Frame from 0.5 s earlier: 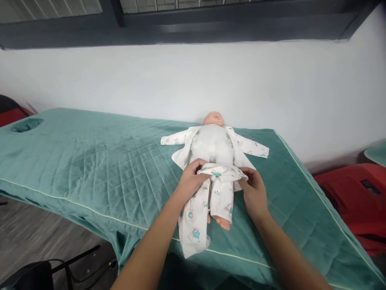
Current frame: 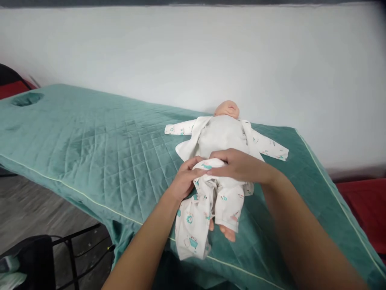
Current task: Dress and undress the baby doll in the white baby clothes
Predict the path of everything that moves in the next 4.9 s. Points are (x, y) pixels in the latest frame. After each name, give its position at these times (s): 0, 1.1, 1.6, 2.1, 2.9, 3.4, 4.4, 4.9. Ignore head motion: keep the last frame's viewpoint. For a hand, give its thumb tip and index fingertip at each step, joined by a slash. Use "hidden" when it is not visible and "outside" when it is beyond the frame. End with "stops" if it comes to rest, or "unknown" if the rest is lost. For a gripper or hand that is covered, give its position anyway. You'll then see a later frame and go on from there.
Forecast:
white printed baby pants: (208, 201) (213, 202) (217, 195) (216, 200) (219, 194) (233, 226) (227, 224) (215, 198)
left hand: (208, 171)/(206, 167) (215, 183)/(214, 177) (208, 177)/(211, 170) (203, 170)/(206, 166) (212, 178)/(211, 164) (213, 223)/(214, 212) (210, 225)/(208, 225) (194, 175)/(192, 172)
right hand: (207, 174)/(212, 174) (214, 164)/(211, 160) (219, 174)/(210, 163) (211, 177)/(199, 167) (211, 169)/(204, 161) (215, 192)/(215, 187) (221, 195)/(222, 193) (221, 187)/(218, 184)

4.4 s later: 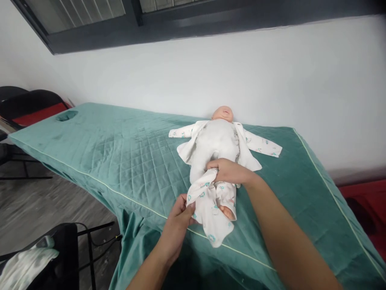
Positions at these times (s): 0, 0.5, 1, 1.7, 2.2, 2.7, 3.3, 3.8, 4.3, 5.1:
white printed baby pants: (212, 203) (204, 184) (206, 182) (205, 183) (205, 180) (206, 177) (207, 178) (206, 176) (210, 176) (211, 179)
left hand: (196, 200)/(197, 204) (188, 166)/(187, 164) (190, 162)/(191, 160) (201, 169)/(206, 164) (199, 161)/(197, 162) (194, 150)/(193, 153) (193, 151)/(192, 154) (194, 151)/(193, 153) (192, 148)/(192, 151) (195, 162)/(197, 156)
right hand: (210, 181)/(211, 180) (208, 174)/(208, 173) (212, 163)/(211, 159) (209, 161)/(210, 167) (208, 168)/(213, 170) (220, 152)/(217, 149) (229, 155)/(230, 153) (228, 156)/(230, 154) unknown

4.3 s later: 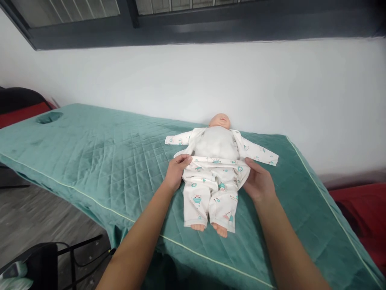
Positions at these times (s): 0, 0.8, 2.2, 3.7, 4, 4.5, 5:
left hand: (193, 159)/(192, 161) (196, 174)/(197, 167) (202, 167)/(204, 168) (201, 157)/(200, 155) (203, 155)/(200, 157) (200, 143)/(199, 144) (193, 152)/(197, 151)

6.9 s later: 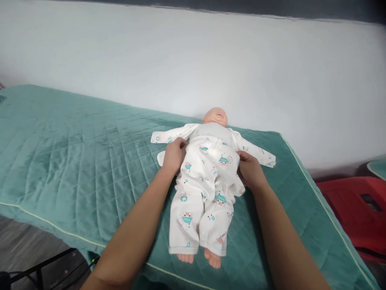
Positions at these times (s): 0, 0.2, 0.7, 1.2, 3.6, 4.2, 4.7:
white printed baby pants: (205, 192) (204, 192) (205, 194) (205, 186) (207, 182) (206, 183) (203, 178)
left hand: (187, 147)/(189, 146) (192, 140)/(194, 139) (206, 144)/(204, 142) (204, 129)/(201, 133) (195, 142)/(196, 144) (198, 128)/(201, 130) (199, 122)/(198, 125)
right hand: (232, 159)/(230, 156) (239, 151)/(239, 148) (227, 150)/(227, 152) (228, 135)/(228, 139) (235, 152)/(228, 150) (231, 135)/(227, 134) (223, 125)/(225, 130)

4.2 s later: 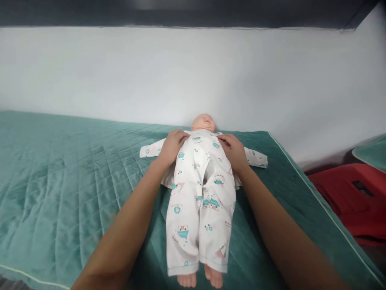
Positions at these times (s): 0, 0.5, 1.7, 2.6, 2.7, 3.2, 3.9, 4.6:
white printed baby pants: (201, 197) (199, 194) (200, 180) (200, 195) (199, 188) (197, 189) (195, 227) (195, 227)
white printed baby shirt: (203, 153) (203, 153) (203, 153) (203, 153) (203, 153) (203, 153) (200, 158) (200, 165)
left hand: (187, 140)/(190, 141) (188, 133)/(187, 136) (215, 274)/(214, 255) (177, 288)/(185, 270) (173, 275)/(180, 260) (163, 283)/(167, 280) (158, 171)/(154, 174) (184, 158)/(186, 162)
right hand: (221, 143)/(217, 142) (212, 134)/(215, 138) (226, 262)/(221, 258) outside outside/(204, 289) (192, 280)/(187, 285) (245, 181)/(246, 185) (223, 164)/(221, 165)

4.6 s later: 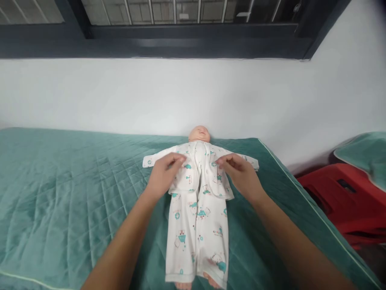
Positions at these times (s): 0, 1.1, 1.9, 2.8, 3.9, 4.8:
left hand: (186, 163)/(188, 167) (200, 142)/(200, 143) (201, 147)/(198, 141) (198, 147)/(197, 144) (202, 153)/(203, 155) (201, 155)/(200, 152)
right hand: (218, 167)/(217, 168) (204, 142)/(202, 141) (202, 148)/(203, 146) (204, 147)/(204, 148) (206, 155)/(205, 158) (202, 161)/(200, 153)

